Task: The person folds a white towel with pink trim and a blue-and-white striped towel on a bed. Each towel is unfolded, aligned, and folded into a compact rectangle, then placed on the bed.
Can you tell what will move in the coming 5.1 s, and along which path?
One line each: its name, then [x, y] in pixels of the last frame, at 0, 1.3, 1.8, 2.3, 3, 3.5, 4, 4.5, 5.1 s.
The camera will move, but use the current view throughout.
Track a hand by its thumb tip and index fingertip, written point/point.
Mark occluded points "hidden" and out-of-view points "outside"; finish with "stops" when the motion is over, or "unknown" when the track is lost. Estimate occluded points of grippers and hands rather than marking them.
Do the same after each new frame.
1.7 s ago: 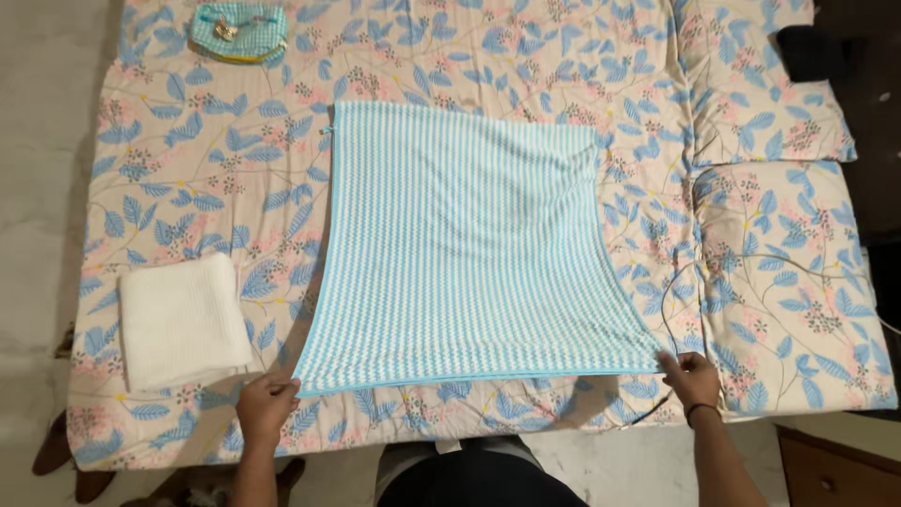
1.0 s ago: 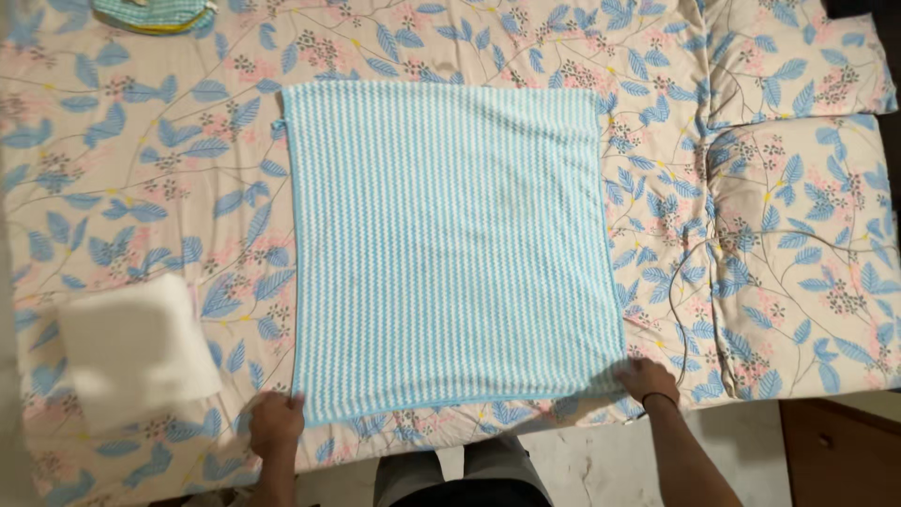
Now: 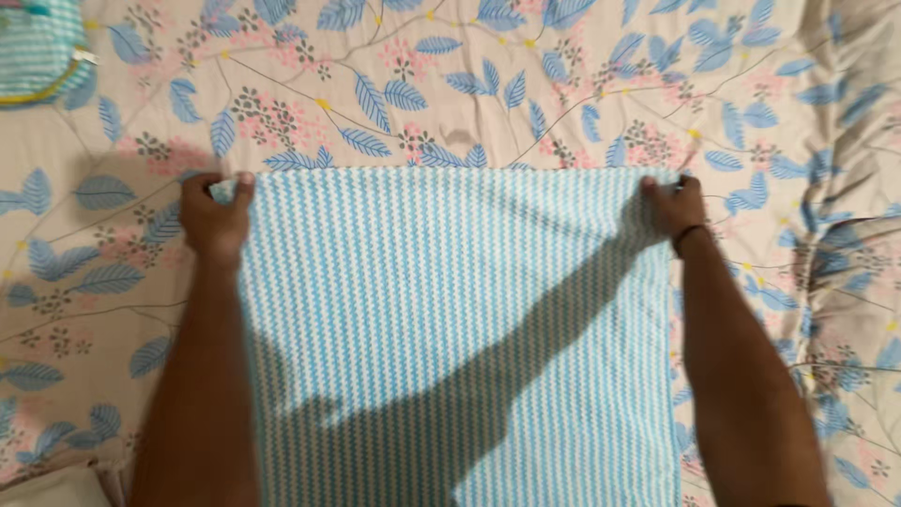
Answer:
blue-and-white striped towel: [458, 359] [469, 363] [469, 363] [479, 380] [479, 441] [474, 470] [499, 442] [488, 447] [497, 376]
left hand: [252, 182]/[226, 182] [357, 333]/[306, 300] [342, 498]/[292, 490] outside outside outside outside outside [347, 242]/[318, 201]
right hand: [646, 178]/[673, 183] [626, 320]/[656, 287] [651, 477]/[679, 446] outside outside outside outside outside [712, 199]/[706, 212]

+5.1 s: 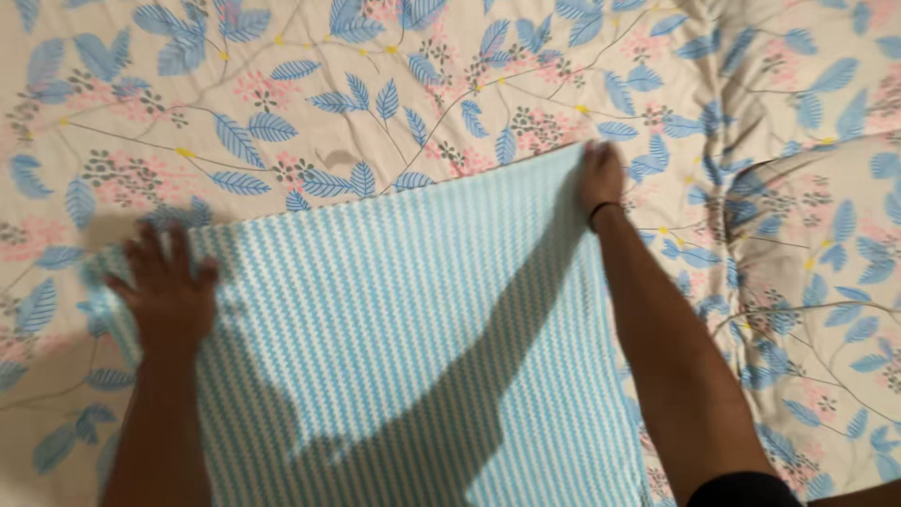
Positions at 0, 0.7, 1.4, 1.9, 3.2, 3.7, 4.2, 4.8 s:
blue-and-white striped towel: [401, 359] [385, 384] [409, 387] [418, 446] [375, 328] [387, 339] [415, 408] [413, 394]
left hand: [212, 258]/[169, 222] [233, 359]/[171, 348] outside outside [193, 436]/[180, 455] outside outside [240, 499]/[227, 483]
right hand: [591, 142]/[593, 156] [524, 263]/[543, 226] [650, 505]/[668, 482] outside [617, 338]/[628, 328] [644, 396]/[651, 389] [661, 466]/[684, 436] [620, 386]/[619, 360]

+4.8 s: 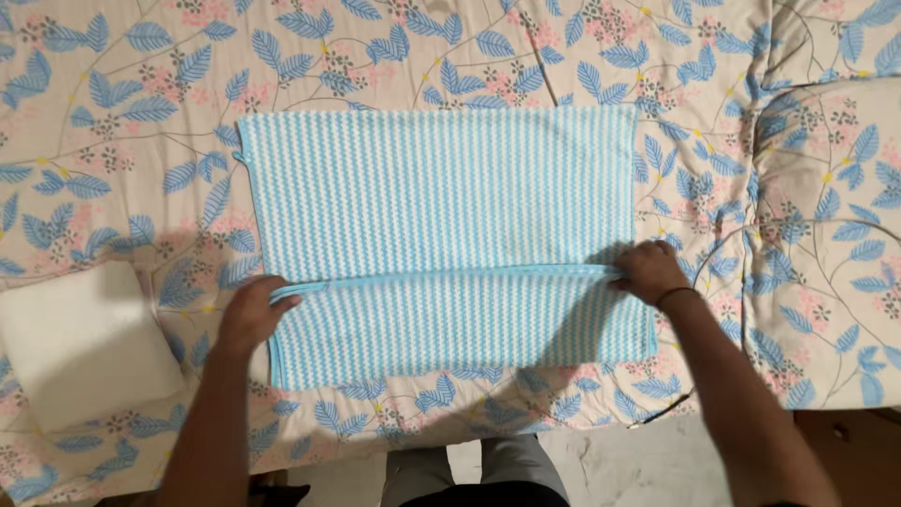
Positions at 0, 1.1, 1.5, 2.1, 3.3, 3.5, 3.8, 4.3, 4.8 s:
blue-and-white striped towel: [450, 246] [451, 231] [466, 239] [460, 299] [458, 293] [458, 293] [481, 320] [519, 336] [536, 337]
left hand: [300, 298]/[290, 287] [331, 257]/[311, 225] [300, 143]/[302, 134] [260, 353]/[262, 339] [349, 287]/[311, 256] [323, 305]/[275, 285] [326, 357]/[310, 341] [423, 392]/[398, 347] [485, 351]/[478, 316]
right hand: [613, 286]/[616, 269] [583, 243]/[593, 216] [607, 137]/[600, 120] [663, 310]/[662, 305] [587, 270]/[615, 240] [574, 289]/[599, 259] [409, 386]/[405, 349] [421, 433]/[437, 363] [488, 380]/[507, 372]

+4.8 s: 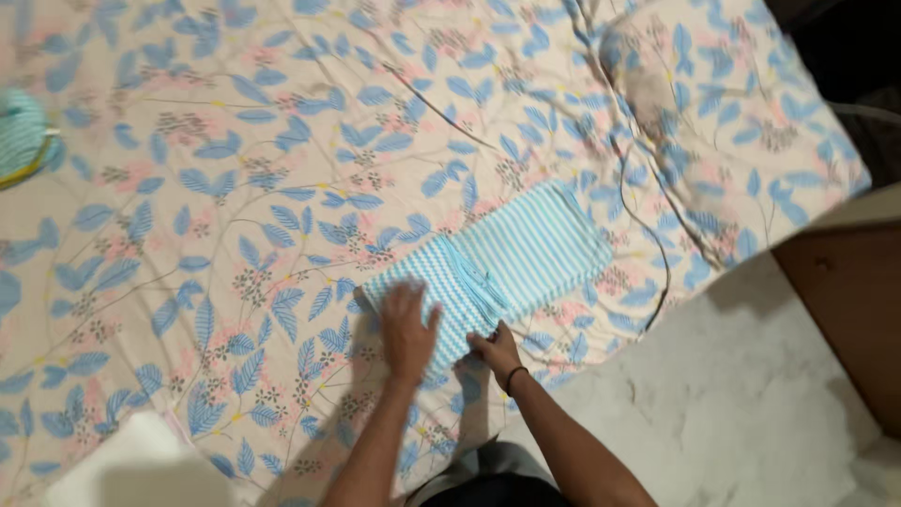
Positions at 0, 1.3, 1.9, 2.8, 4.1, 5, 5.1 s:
blue-and-white striped towel: [486, 279] [485, 259] [480, 268] [437, 275] outside outside outside
left hand: [440, 304]/[422, 280] [468, 255]/[440, 224] [497, 284]/[464, 256] [413, 287]/[392, 293] outside outside outside
right hand: [468, 335]/[484, 323] [500, 313]/[520, 288] [571, 234]/[575, 221] [463, 286]/[456, 263] outside/[169, 461] outside/[35, 482] outside/[55, 453]

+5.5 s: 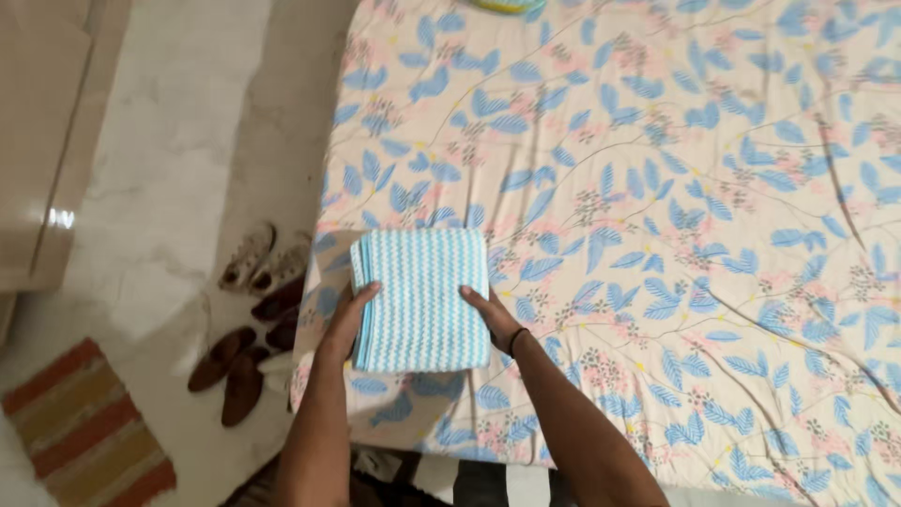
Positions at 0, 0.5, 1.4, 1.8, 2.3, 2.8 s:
blue-and-white striped towel: [421, 300] [529, 247] [543, 278] stops
left hand: [377, 285]/[374, 275] [482, 238]/[481, 229] [541, 424]/[532, 403] [560, 445]/[546, 424] stops
right hand: [462, 291]/[469, 278] [572, 243]/[570, 246] [601, 404]/[599, 381] [631, 435]/[622, 413] [638, 443]/[629, 419] [638, 448]/[630, 423]

